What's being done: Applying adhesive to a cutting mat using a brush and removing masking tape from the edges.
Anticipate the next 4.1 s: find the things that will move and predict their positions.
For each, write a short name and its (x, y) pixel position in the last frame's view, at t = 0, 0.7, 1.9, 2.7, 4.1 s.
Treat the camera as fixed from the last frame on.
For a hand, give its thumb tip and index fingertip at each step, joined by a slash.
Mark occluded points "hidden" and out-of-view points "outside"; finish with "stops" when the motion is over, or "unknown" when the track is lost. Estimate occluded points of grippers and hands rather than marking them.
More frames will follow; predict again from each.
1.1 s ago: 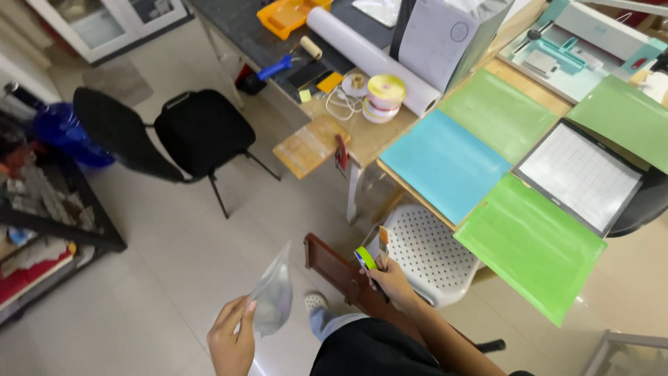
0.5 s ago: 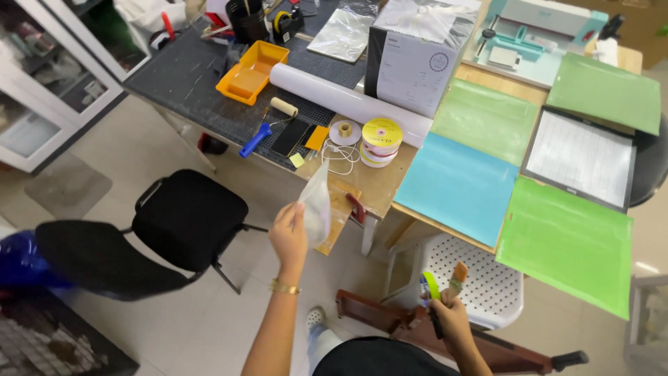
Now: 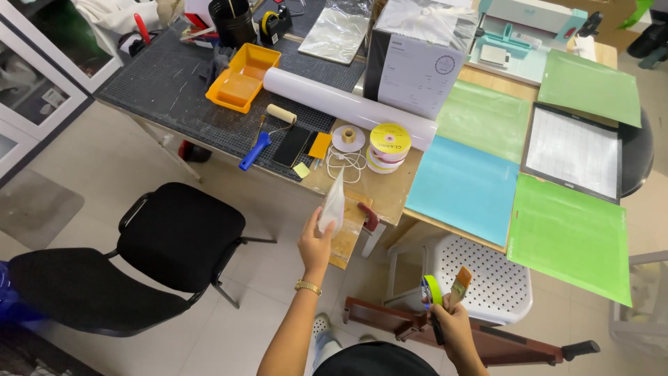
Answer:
clear plastic bag: (332, 207) (338, 206) (290, 248) hidden hidden
wooden paintbrush with orange bristles: (457, 291) (464, 302) (205, 371) (13, 310) (108, 236)
neon green tape roll: (431, 290) (439, 303) outside (6, 334) (92, 250)
black-handled scissors: (434, 320) (441, 331) outside outside hidden
left hand: (334, 223)/(321, 210) (347, 229)/(327, 211) outside outside (56, 282)/(62, 288)
right hand: (430, 307)/(432, 302) (438, 322)/(451, 323) outside (0, 334)/(9, 330) (93, 256)/(95, 259)

